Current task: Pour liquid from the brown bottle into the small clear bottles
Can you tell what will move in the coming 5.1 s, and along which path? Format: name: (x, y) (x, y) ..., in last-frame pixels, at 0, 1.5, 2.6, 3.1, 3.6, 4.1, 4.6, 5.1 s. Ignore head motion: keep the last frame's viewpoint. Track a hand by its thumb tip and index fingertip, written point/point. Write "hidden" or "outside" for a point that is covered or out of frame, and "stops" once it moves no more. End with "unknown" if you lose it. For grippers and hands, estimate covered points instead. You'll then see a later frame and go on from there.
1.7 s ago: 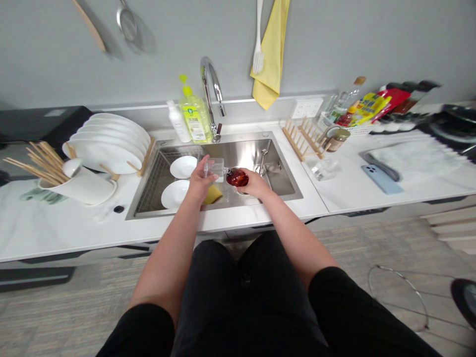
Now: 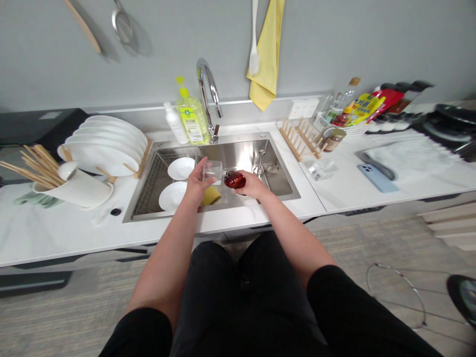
brown bottle: (235, 180) (237, 179) (238, 177) (239, 176) (241, 175) (242, 174) stops
small clear square bottle: (213, 172) (215, 168) (218, 163) (221, 160) (225, 157) (229, 153) (232, 151) (234, 150)
left hand: (217, 180)/(206, 158) (219, 177)/(209, 152) (221, 172)/(213, 146) (227, 170)/(218, 142) (230, 167)/(223, 139) (233, 164)/(228, 135) (236, 163)/(233, 133) (237, 163)/(236, 133)
right hand: (234, 192)/(233, 177) (233, 191)/(232, 173) (233, 189)/(233, 171) (233, 188)/(234, 170) (233, 187)/(235, 169) (234, 185)/(237, 166) stops

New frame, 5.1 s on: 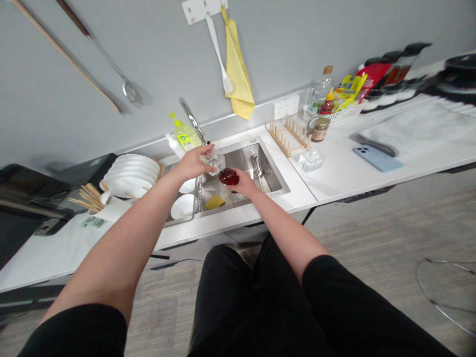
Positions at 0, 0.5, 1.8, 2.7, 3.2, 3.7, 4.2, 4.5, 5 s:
brown bottle: (229, 178) (229, 177) (227, 180) (282, 182) (306, 176) stops
small clear square bottle: (214, 161) (216, 159) (205, 175) (199, 201) (201, 201) (199, 205) (207, 217) (215, 213) (216, 213)
white pump cap with tube: (129, 232) (129, 232) (129, 232) (129, 232) (129, 232) (129, 232) (129, 232) (122, 233) (110, 237)
left hand: (217, 171)/(214, 146) (219, 169)/(217, 145) (210, 183)/(198, 167) (203, 207)/(193, 197) (205, 207)/(196, 197) (203, 214)/(195, 197) (181, 233)/(176, 214) (128, 233)/(117, 234) (114, 231)/(106, 237)
right hand: (225, 188)/(226, 170) (225, 188)/(227, 170) (222, 192)/(224, 174) (274, 191)/(283, 175) (295, 183)/(308, 168) (253, 215)/(254, 206) (205, 232)/(209, 210) (215, 226)/(217, 208) (216, 227)/(217, 208)

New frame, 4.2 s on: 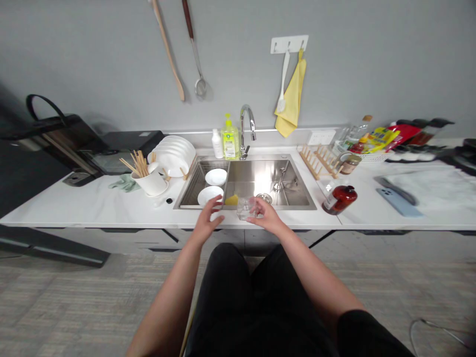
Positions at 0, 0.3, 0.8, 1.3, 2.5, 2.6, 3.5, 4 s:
small clear square bottle: (247, 208) (251, 207) (252, 208) (259, 222) (261, 249) (260, 249) (254, 251) (260, 248)
white pump cap with tube: (159, 203) (154, 202) (148, 202) (227, 219) (251, 245) (250, 244) (250, 244) (251, 241)
left hand: (223, 215)/(220, 198) (164, 204)/(154, 201) (159, 197)/(149, 201) (233, 221)/(232, 216) (255, 255)/(266, 242) (254, 251)/(264, 240) (244, 246)/(238, 222) (257, 249)/(248, 221)
right hand: (245, 221)/(248, 203) (251, 219)/(252, 204) (251, 220)/(252, 204) (256, 235)/(261, 212) (255, 265)/(258, 236) (254, 266)/(257, 236) (254, 270)/(254, 241) (255, 265)/(258, 238)

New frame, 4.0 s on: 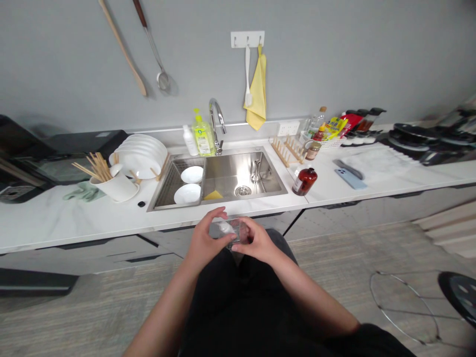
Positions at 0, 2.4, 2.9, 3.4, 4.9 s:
small clear square bottle: (234, 233) (118, 213) (118, 208) (108, 208) (113, 208)
white pump cap with tube: (225, 227) (110, 214) (110, 208) (100, 208) (104, 207)
left hand: (231, 234)/(221, 210) (126, 214)/(105, 208) (132, 207)/(102, 206) (120, 212)/(93, 208) (210, 201)/(210, 194)
right hand: (230, 249)/(233, 224) (251, 225)/(249, 224) (260, 230)/(259, 229) (264, 228)/(264, 227) (342, 182)/(355, 175)

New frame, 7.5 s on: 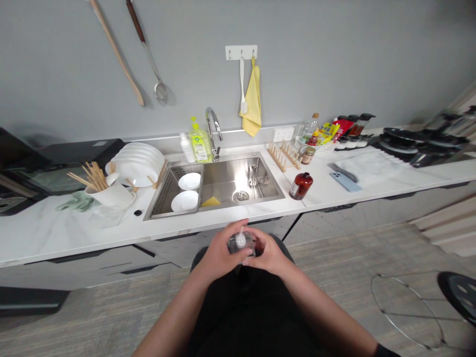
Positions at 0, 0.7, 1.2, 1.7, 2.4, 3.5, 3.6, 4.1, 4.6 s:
small clear square bottle: (245, 247) (244, 246) (244, 243) (244, 243) (247, 235) (242, 228) (242, 228) (238, 229) (232, 232)
white pump cap with tube: (240, 240) (237, 236) (232, 223) (228, 222) (208, 228) (120, 224) (121, 223) (125, 222) (125, 222)
left hand: (250, 250)/(248, 222) (242, 241)/(239, 218) (236, 229)/(234, 211) (233, 227)/(228, 210) (210, 230)/(206, 224) (127, 225)/(120, 226) (128, 224)/(119, 225) (196, 228)/(186, 215) (237, 244)/(230, 221)
right hand: (242, 266)/(241, 230) (242, 264)/(241, 230) (242, 258)/(244, 228) (242, 259)/(244, 228) (244, 250)/(247, 222) (239, 241)/(243, 217) (239, 241)/(243, 216) (236, 244)/(238, 219) (232, 246)/(231, 217)

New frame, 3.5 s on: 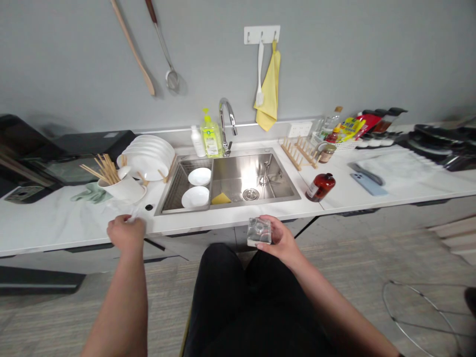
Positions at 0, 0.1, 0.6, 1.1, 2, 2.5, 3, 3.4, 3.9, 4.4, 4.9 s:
brown bottle: (321, 187) (321, 187) (321, 187) (321, 187) (321, 187) (322, 187) (298, 183) (262, 178) (252, 176) stops
small clear square bottle: (259, 232) (259, 232) (255, 233) (249, 235) (237, 221) (236, 219) (233, 202) (231, 182) (231, 172) stops
left hand: (140, 219)/(132, 220) (140, 218)/(132, 219) (210, 229)/(200, 213) (254, 249)/(246, 223) (243, 235)/(231, 213) (242, 232)/(229, 209) (239, 213)/(226, 196) (235, 190)/(226, 176) (234, 178)/(229, 169) stops
right hand: (257, 246)/(260, 219) (257, 246)/(260, 219) (254, 249)/(255, 222) (250, 252)/(248, 219) (322, 199)/(351, 187) (308, 193)/(329, 181) (286, 192)/(298, 180) (254, 189)/(260, 173) (246, 186)/(250, 171) stops

